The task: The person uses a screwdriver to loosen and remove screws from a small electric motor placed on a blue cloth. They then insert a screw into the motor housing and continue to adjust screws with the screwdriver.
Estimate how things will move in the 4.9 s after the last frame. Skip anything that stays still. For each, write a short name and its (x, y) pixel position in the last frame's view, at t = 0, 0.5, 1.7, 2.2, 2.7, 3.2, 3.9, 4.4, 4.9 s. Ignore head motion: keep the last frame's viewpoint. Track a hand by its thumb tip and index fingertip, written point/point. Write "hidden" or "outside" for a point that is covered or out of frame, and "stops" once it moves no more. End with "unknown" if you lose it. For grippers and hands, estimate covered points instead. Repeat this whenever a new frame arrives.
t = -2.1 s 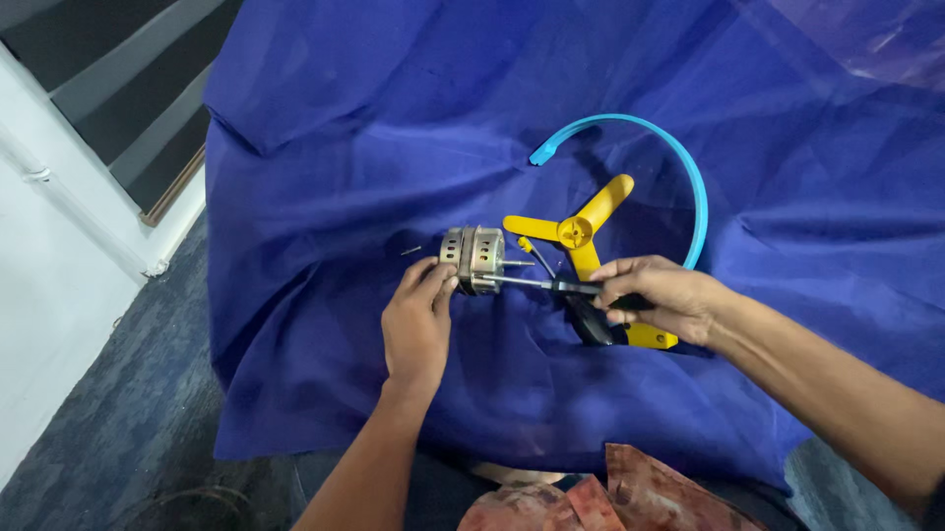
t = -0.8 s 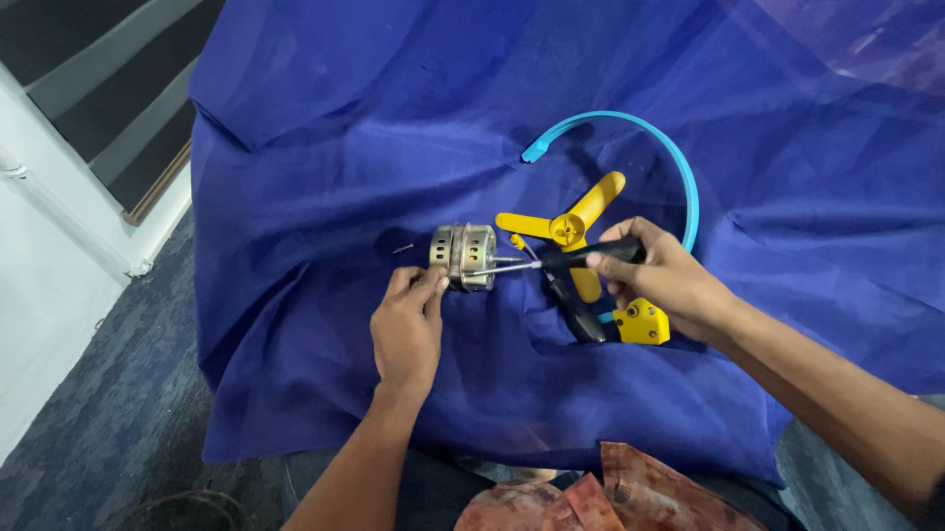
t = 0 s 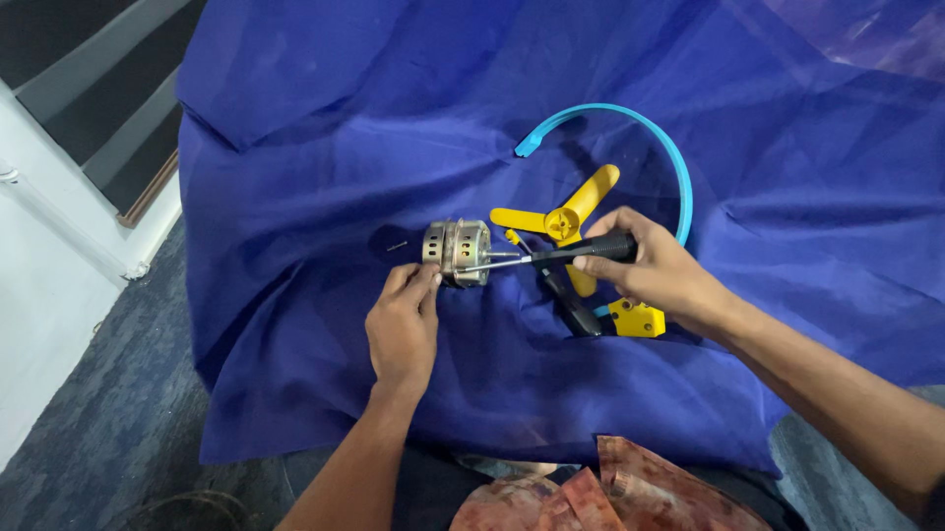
black-handled screwdriver: (545, 258) (533, 268) (541, 286) (540, 287) (541, 290) (537, 284) (541, 287) stops
left hand: (435, 277)/(434, 267) (475, 272)/(429, 265) (479, 279)/(438, 256) (479, 278)/(438, 258) (480, 276)/(438, 258) (480, 278)/(436, 259) (482, 277)/(438, 259) (479, 282)/(438, 254) (481, 278)/(436, 248)
right hand: (581, 265)/(597, 249) (571, 286)/(574, 270) (555, 312)/(543, 289) (554, 292)/(554, 299) (555, 289)/(554, 296) (545, 289)/(552, 287) (561, 279)/(554, 296) stops

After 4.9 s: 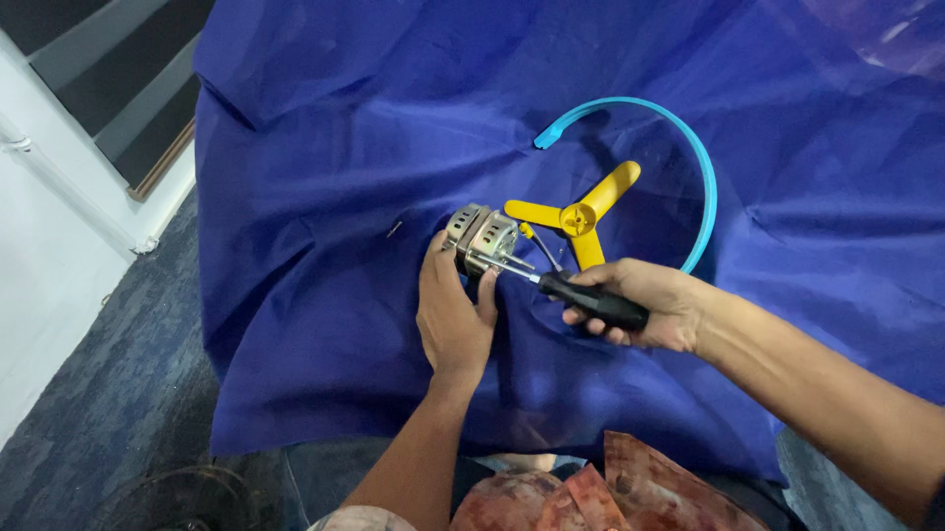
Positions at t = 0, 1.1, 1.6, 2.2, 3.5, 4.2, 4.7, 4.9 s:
right hand: (572, 276)/(563, 295) (585, 274)/(581, 255) (584, 283)/(580, 264) (582, 271)/(573, 295) (565, 291)/(553, 279) (577, 270)/(557, 304) (565, 271)/(556, 291) (570, 271)/(562, 267)

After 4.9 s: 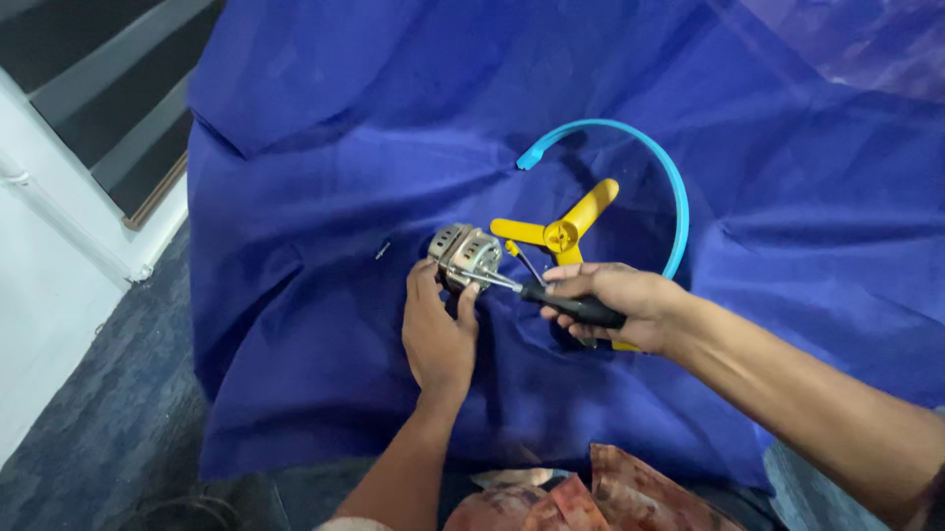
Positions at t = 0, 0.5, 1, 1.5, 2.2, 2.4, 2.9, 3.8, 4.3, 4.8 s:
right hand: (554, 285)/(546, 282) (548, 293)/(549, 276) (550, 291)/(554, 286) (553, 276)/(551, 282) (558, 278)/(557, 299) (557, 281)/(553, 293) (553, 291)/(550, 285) (561, 287)/(556, 281) (560, 293)/(557, 274) (557, 297)/(556, 282)

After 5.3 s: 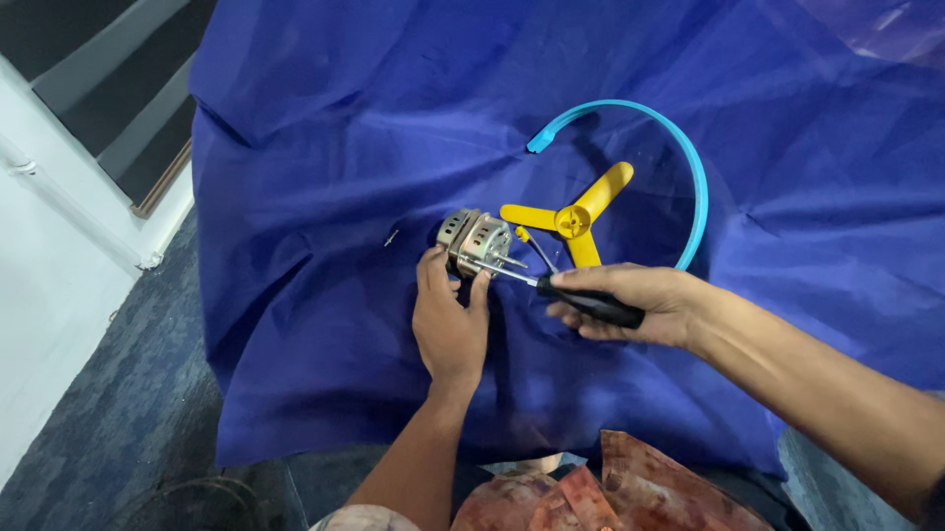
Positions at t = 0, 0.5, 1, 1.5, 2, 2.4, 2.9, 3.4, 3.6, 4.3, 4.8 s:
right hand: (565, 281)/(562, 292) (568, 274)/(559, 288) (565, 274)/(555, 283) (562, 273)/(553, 286) (561, 265)/(549, 272) (553, 284)/(547, 314) (557, 281)/(551, 316) (554, 279)/(546, 304) (551, 293)/(556, 298) (560, 277)/(551, 289) (560, 274)/(550, 274)

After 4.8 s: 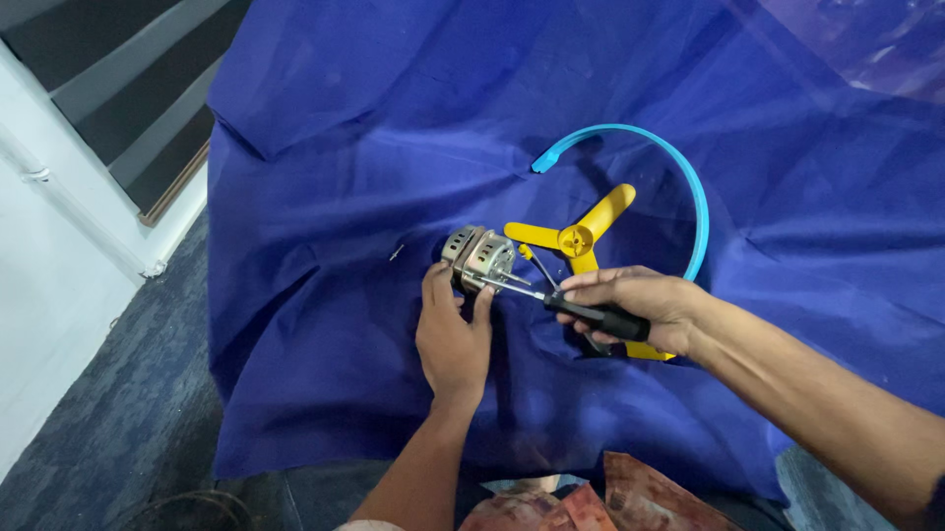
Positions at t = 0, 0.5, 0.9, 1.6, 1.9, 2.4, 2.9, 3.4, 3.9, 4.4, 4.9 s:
left hand: (490, 290)/(450, 265) (489, 291)/(450, 265) (488, 290)/(451, 265) (490, 290)/(452, 266) (488, 290)/(450, 263) (489, 291)/(453, 267) (490, 293)/(454, 265) (493, 290)/(451, 267) (452, 293)/(431, 267) (441, 288)/(432, 280) (484, 289)/(454, 258)
right hand: (566, 292)/(555, 291) (567, 296)/(559, 300) (568, 295)/(555, 306) (562, 301)/(552, 300) (567, 302)/(556, 317) (562, 303)/(553, 335) (563, 291)/(557, 325) (562, 303)/(569, 321) (547, 299)/(570, 313) (549, 304)/(558, 316) (566, 307)/(569, 313)

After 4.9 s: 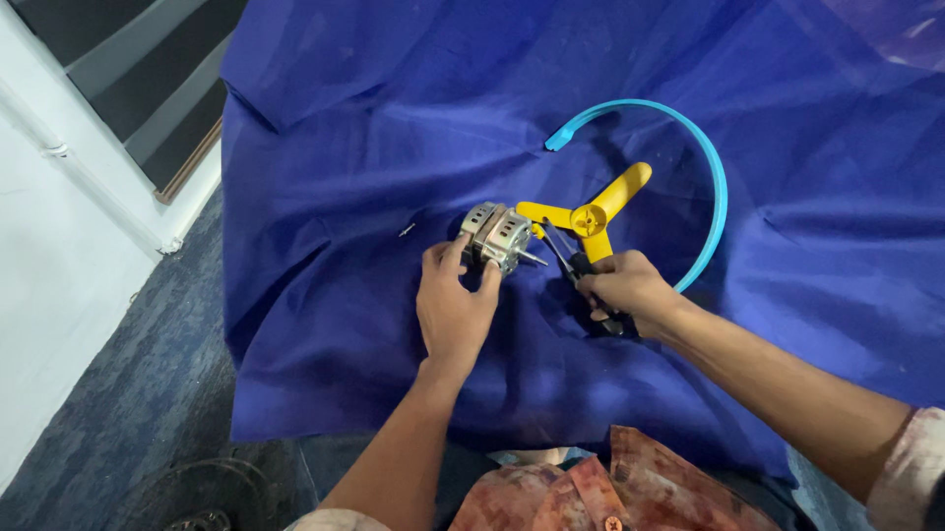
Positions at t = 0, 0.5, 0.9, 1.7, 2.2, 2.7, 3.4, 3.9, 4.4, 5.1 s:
small metal electric motor: (495, 237) (501, 242) (509, 241) (493, 236) (517, 233) (535, 237) stops
long silver screw: hidden hidden (513, 264) hidden hidden hidden hidden (553, 226) (562, 230) (577, 243)
tiny metal nut: hidden hidden hidden hidden hidden (498, 258) (522, 238) (541, 222) (554, 227) (567, 238)
left hand: (495, 263)/(466, 233) (492, 254)/(477, 241) (501, 273)/(494, 252) (521, 246)/(461, 236) (544, 244)/(510, 234) (493, 261)/(485, 238) (480, 267)/(481, 258) (533, 229)/(536, 218) (552, 233)/(549, 217) (563, 240)/(564, 228)
right hand: (576, 286)/(579, 292) (552, 255)/(557, 250) (521, 269)/(522, 256) (590, 256)/(586, 241) (590, 260)/(572, 255) (578, 274)/(558, 219) (571, 269)/(557, 220) (570, 236)/(568, 230) (570, 237)/(568, 230) (585, 223)/(579, 253)

